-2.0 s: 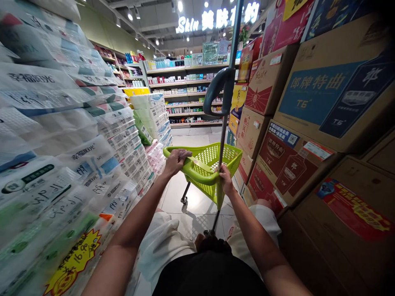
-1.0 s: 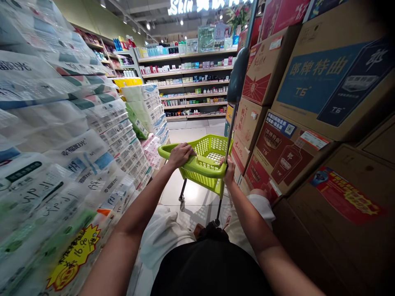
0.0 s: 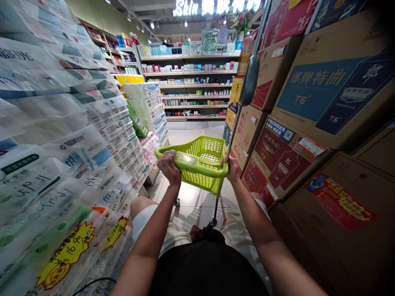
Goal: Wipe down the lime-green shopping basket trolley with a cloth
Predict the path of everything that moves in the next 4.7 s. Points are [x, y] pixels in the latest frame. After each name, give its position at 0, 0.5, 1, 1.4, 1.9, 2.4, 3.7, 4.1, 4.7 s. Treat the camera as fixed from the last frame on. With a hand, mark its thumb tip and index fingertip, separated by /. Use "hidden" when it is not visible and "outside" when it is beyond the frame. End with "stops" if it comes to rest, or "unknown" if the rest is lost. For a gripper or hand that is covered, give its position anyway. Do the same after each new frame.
small pale cloth: [167, 156] [185, 150] [179, 159] [183, 154] [184, 160] [189, 165] [174, 160] [179, 162] [178, 162]
left hand: [168, 160]/[171, 157] [188, 147]/[189, 151] [182, 161]/[183, 159] [189, 151]/[185, 155] [186, 152]/[183, 157] [195, 166]/[191, 166] [178, 161]/[179, 161] [182, 161]/[184, 163] [176, 161]/[179, 160]
right hand: [230, 155]/[225, 162] [204, 162]/[205, 168] [212, 159]/[214, 166] [217, 158]/[219, 164] [218, 157]/[220, 162] [207, 157]/[206, 152] [208, 157]/[205, 154] [213, 156]/[208, 154] [210, 162]/[208, 168]

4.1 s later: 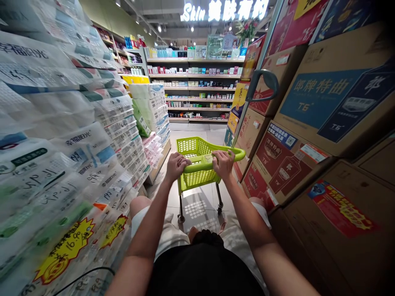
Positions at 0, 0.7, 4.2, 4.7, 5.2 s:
small pale cloth: [181, 161] [180, 162] hidden [187, 165] [200, 166]
right hand: [215, 157]/[210, 155] [212, 163]/[210, 169] [213, 163]/[212, 168] [225, 163]/[222, 168] [215, 171]/[216, 175]

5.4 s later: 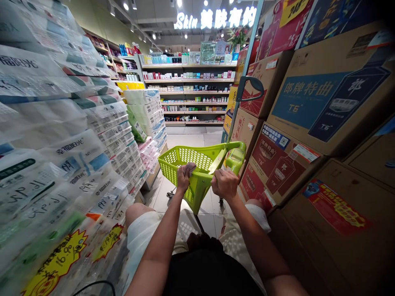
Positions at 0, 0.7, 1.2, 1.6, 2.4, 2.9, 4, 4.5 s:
small pale cloth: [188, 169] [195, 172] [192, 175] [168, 175] [171, 175] [158, 169] [145, 188] [150, 186]
left hand: [190, 167]/[189, 170] [196, 170]/[197, 170] [194, 180]/[195, 177] [172, 181]/[172, 177] [174, 180]/[175, 178] [160, 172]/[161, 169] [155, 181]/[156, 176] [154, 187]/[154, 183]
right hand: [215, 177]/[215, 180] [221, 181]/[221, 183] [225, 179]/[224, 181] [224, 178]/[223, 180] [225, 178]/[224, 180] [227, 180]/[226, 180] [193, 182]/[194, 181] [193, 184]/[194, 182]

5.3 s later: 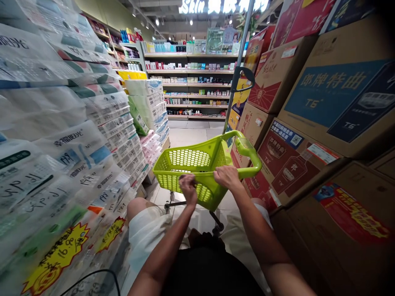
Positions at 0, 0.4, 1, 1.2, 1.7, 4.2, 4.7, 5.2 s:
small pale cloth: [186, 178] [183, 175] [200, 182] [194, 180] [199, 188] [178, 181] [164, 174] hidden
left hand: [187, 183]/[190, 178] [186, 177]/[189, 171] [205, 185]/[208, 182] [201, 184]/[203, 181] [206, 186]/[207, 183] [185, 181]/[179, 179] [166, 174]/[164, 175] unknown
right hand: [215, 172]/[218, 176] [229, 167]/[228, 163] [232, 169]/[229, 163] [229, 170]/[225, 165] [227, 171]/[223, 166] [198, 174]/[197, 173] [197, 178]/[195, 174] [199, 180]/[197, 177]

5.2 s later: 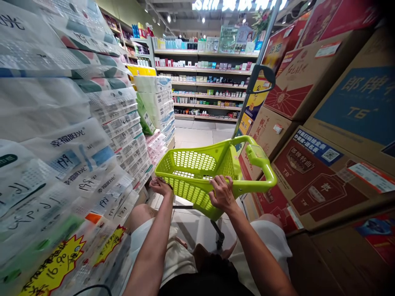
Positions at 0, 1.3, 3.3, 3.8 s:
lime-green shopping trolley: [202, 174] [211, 170] [206, 164] [206, 161]
small pale cloth: hidden [241, 166] hidden [228, 159]
right hand: [212, 191]/[210, 186] [257, 177]/[253, 179] [253, 168]/[251, 171] [251, 168]/[249, 170]

